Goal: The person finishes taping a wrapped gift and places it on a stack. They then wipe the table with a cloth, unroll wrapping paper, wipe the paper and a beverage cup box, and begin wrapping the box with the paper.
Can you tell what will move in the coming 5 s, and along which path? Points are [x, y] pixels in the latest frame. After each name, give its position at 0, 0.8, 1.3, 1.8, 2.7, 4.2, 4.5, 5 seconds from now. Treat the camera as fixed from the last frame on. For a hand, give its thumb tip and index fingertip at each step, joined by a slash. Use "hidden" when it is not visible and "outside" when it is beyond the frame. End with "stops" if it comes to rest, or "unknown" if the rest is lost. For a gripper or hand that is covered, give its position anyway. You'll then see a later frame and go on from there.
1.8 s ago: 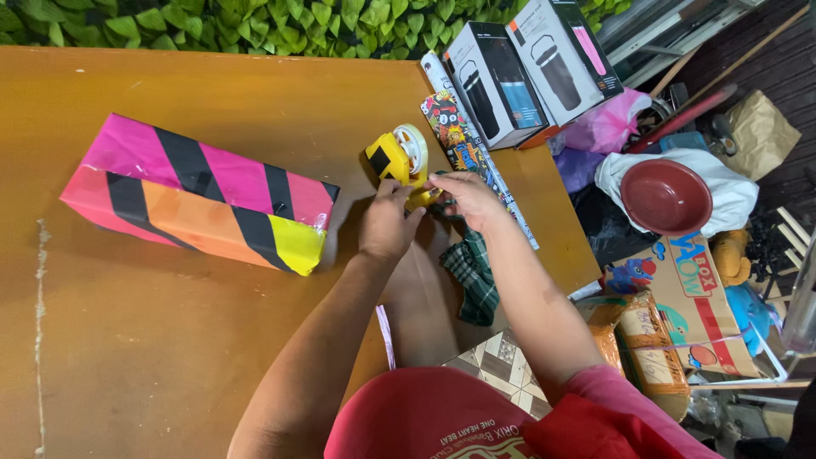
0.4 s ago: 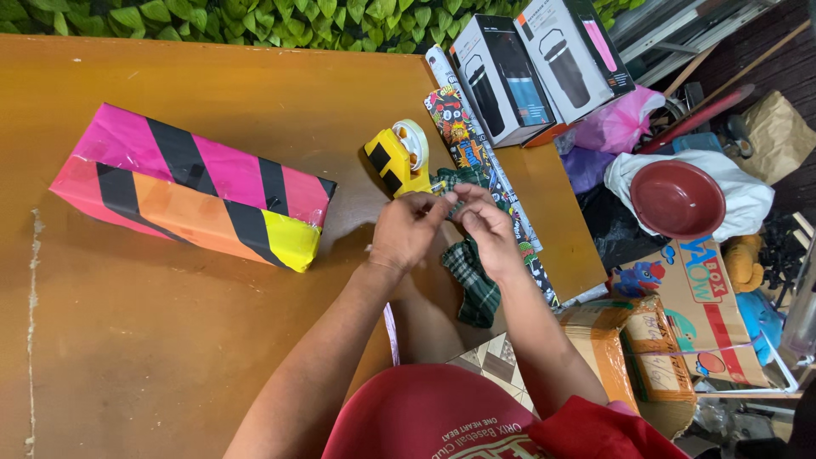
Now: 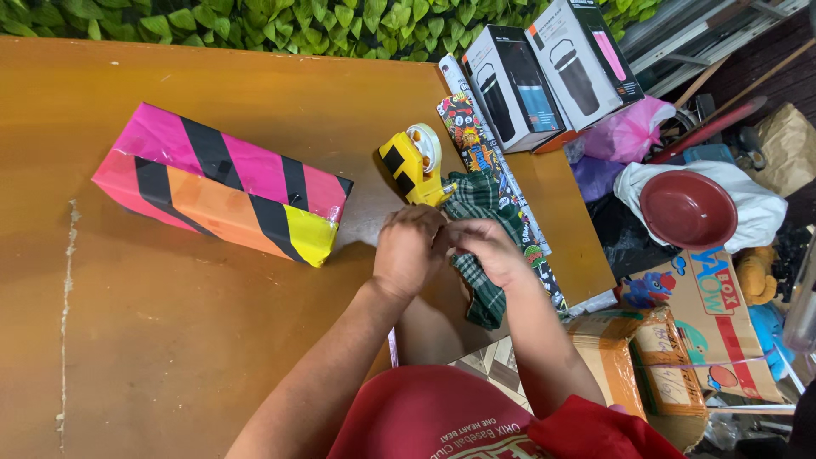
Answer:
pink, orange and black striped gift box: [224, 186] [224, 186] [285, 168] [308, 179] [308, 179] [322, 192] [319, 196] [327, 198]
left hand: [445, 232]/[442, 229] [410, 229]/[407, 161] [337, 231]/[373, 171] [336, 239]/[367, 206] [340, 234]/[375, 215] [344, 270]/[366, 217] [353, 269]/[375, 213] [365, 267]/[382, 203]
right hand: [450, 236]/[439, 233] [445, 230]/[442, 229] [434, 219]/[429, 220] [409, 215]/[410, 214] [404, 218]/[404, 216] [421, 212]/[422, 174] [408, 235]/[413, 207] [406, 244]/[411, 204]

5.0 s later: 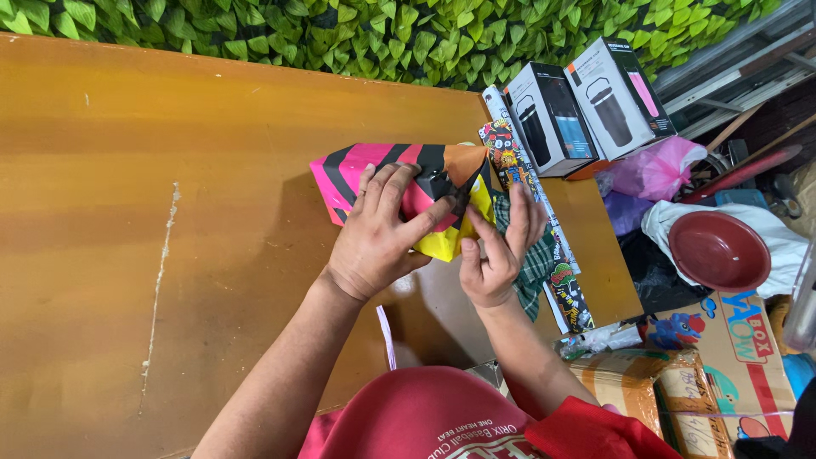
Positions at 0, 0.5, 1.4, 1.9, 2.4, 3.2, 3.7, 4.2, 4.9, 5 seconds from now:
pink, orange and black striped gift box: [403, 191] [405, 192] [396, 189] [392, 187] [380, 162] [342, 202] [342, 205] [352, 246] [342, 251] [345, 254]
left hand: [424, 259]/[452, 198] [431, 255]/[449, 200] [429, 248]/[451, 206] [422, 246]/[447, 195] [404, 231]/[443, 210] [259, 170]/[266, 153] [270, 195]/[249, 152] [286, 231]/[257, 204] [276, 247]/[246, 214] [265, 247]/[251, 216]
right hand: [468, 238]/[471, 204] [469, 230]/[465, 211] [465, 235]/[470, 206] [461, 225]/[462, 197] [470, 219]/[497, 172] [440, 189]/[435, 171] [449, 201]/[428, 182] [432, 219]/[434, 193] [420, 221]/[416, 195] [422, 227]/[421, 194]

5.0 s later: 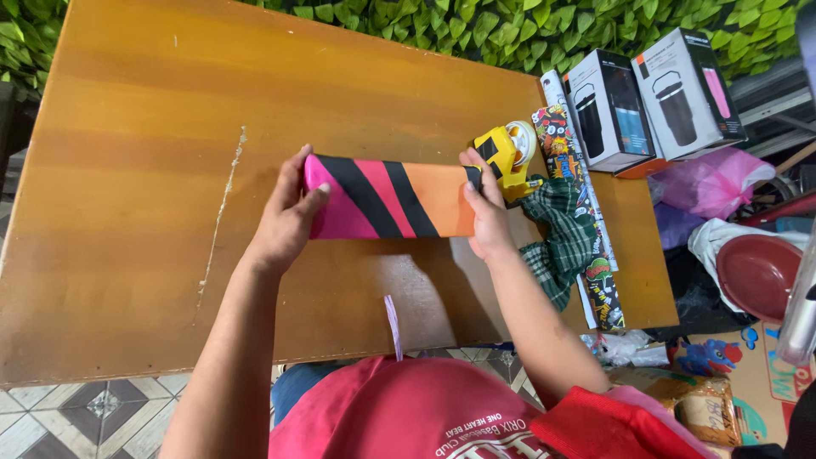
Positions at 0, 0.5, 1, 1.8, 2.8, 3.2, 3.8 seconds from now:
pink, orange and black striped gift box: [390, 199] [406, 221] [406, 228] [317, 215] [252, 229] [59, 193] outside
left hand: [320, 177]/[309, 148] [411, 211]/[401, 164] [387, 215]/[364, 156] [233, 188]/[213, 179] [161, 239]/[86, 207] outside outside
right hand: [466, 187]/[469, 155] [415, 223]/[416, 177] [441, 220]/[457, 167] [402, 198]/[408, 189] [331, 213]/[346, 168] [200, 203]/[208, 157] outside

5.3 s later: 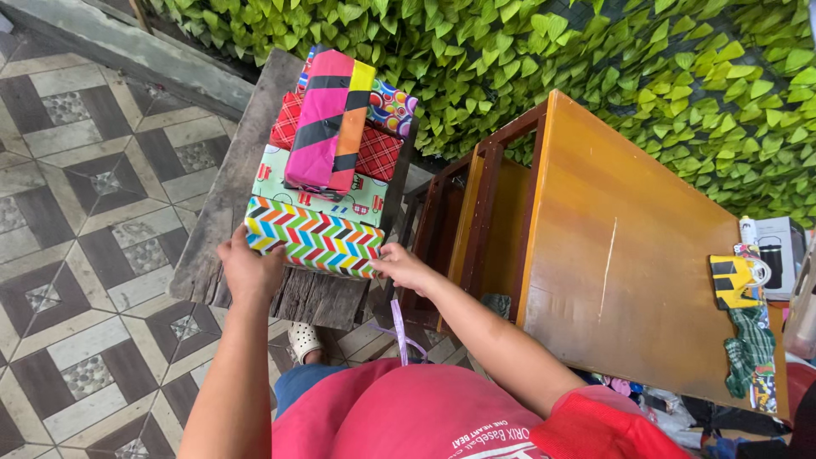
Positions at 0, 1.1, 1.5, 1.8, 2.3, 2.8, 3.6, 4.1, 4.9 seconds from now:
multicolored chevron gift box: [314, 238] [586, 303] hidden hidden hidden hidden hidden hidden hidden
London print wrapping paper: [750, 242] [750, 242] [750, 242] [750, 242] [750, 242] outside [813, 298] outside [717, 244]
left hand: [280, 248]/[241, 227] [713, 365]/[726, 351] [790, 408]/[801, 399] [812, 396]/outside [810, 356]/outside outside outside outside [767, 299]/[747, 282]
right hand: [369, 263]/[379, 252] [721, 386]/[714, 365] outside/[811, 426] outside outside outside [809, 356]/[805, 351] outside [754, 321]/[725, 313]

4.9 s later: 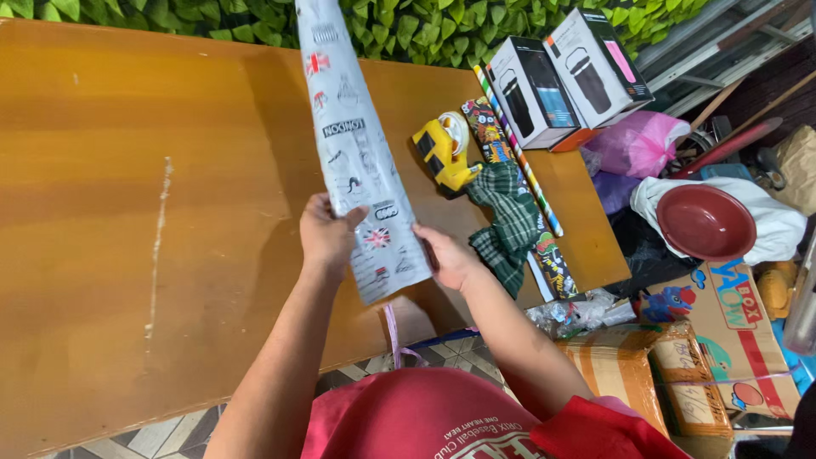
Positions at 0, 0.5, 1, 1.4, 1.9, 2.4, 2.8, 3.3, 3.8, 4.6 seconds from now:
London print wrapping paper: [354, 147] [267, 183] [249, 188] [241, 193] [206, 194] [212, 190] [225, 189] [147, 190] [169, 203] [148, 205]
left hand: [366, 204]/[346, 192] [284, 233]/[249, 204] [231, 237]/[186, 197] [201, 251]/[154, 209] [135, 259]/[82, 210] [130, 248]/[85, 192] [290, 224]/[276, 175] [293, 231]/[265, 212] [322, 229]/[345, 185] [364, 265]/[355, 225]
right hand: [413, 224]/[395, 227] [370, 221]/[347, 226] [378, 212]/[361, 215] [394, 210]/[385, 215] [384, 211]/[387, 204] [400, 222]/[416, 203] [396, 230]/[413, 215] [410, 218]/[405, 215] [410, 217]/[401, 213] [402, 215]/[421, 173]

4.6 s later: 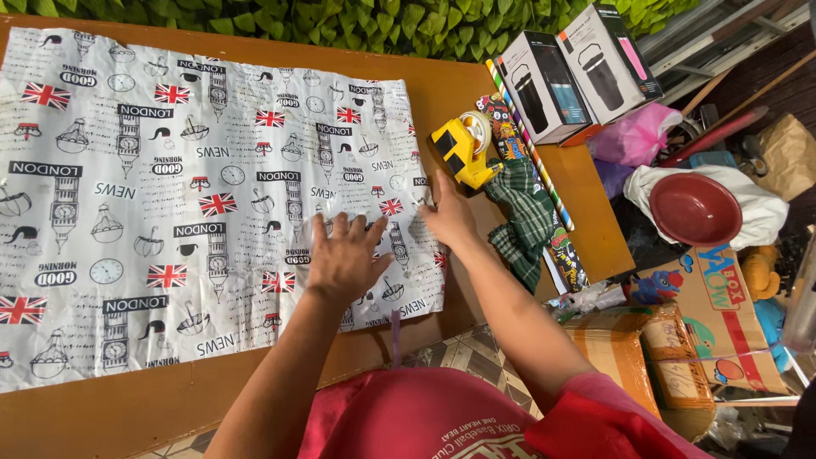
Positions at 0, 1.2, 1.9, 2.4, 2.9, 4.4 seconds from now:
London print wrapping paper: [214, 204] [247, 209] stops
yellow tape dispenser: [465, 152] [468, 145] [393, 127] [436, 117] stops
green plaid cloth: [524, 217] [524, 217] [524, 217] [524, 217] [501, 229] [394, 221]
left hand: [391, 258]/[380, 218] [421, 270]/[408, 213] [432, 260]/[413, 210] [461, 257]/[446, 204] [434, 239]/[418, 202] [401, 186]/[371, 130]
right hand: [422, 208]/[441, 165] [469, 168]/[491, 159] [397, 157]/[422, 140] [430, 144]/[459, 131] [500, 209]/[497, 182] [440, 183]/[421, 151]

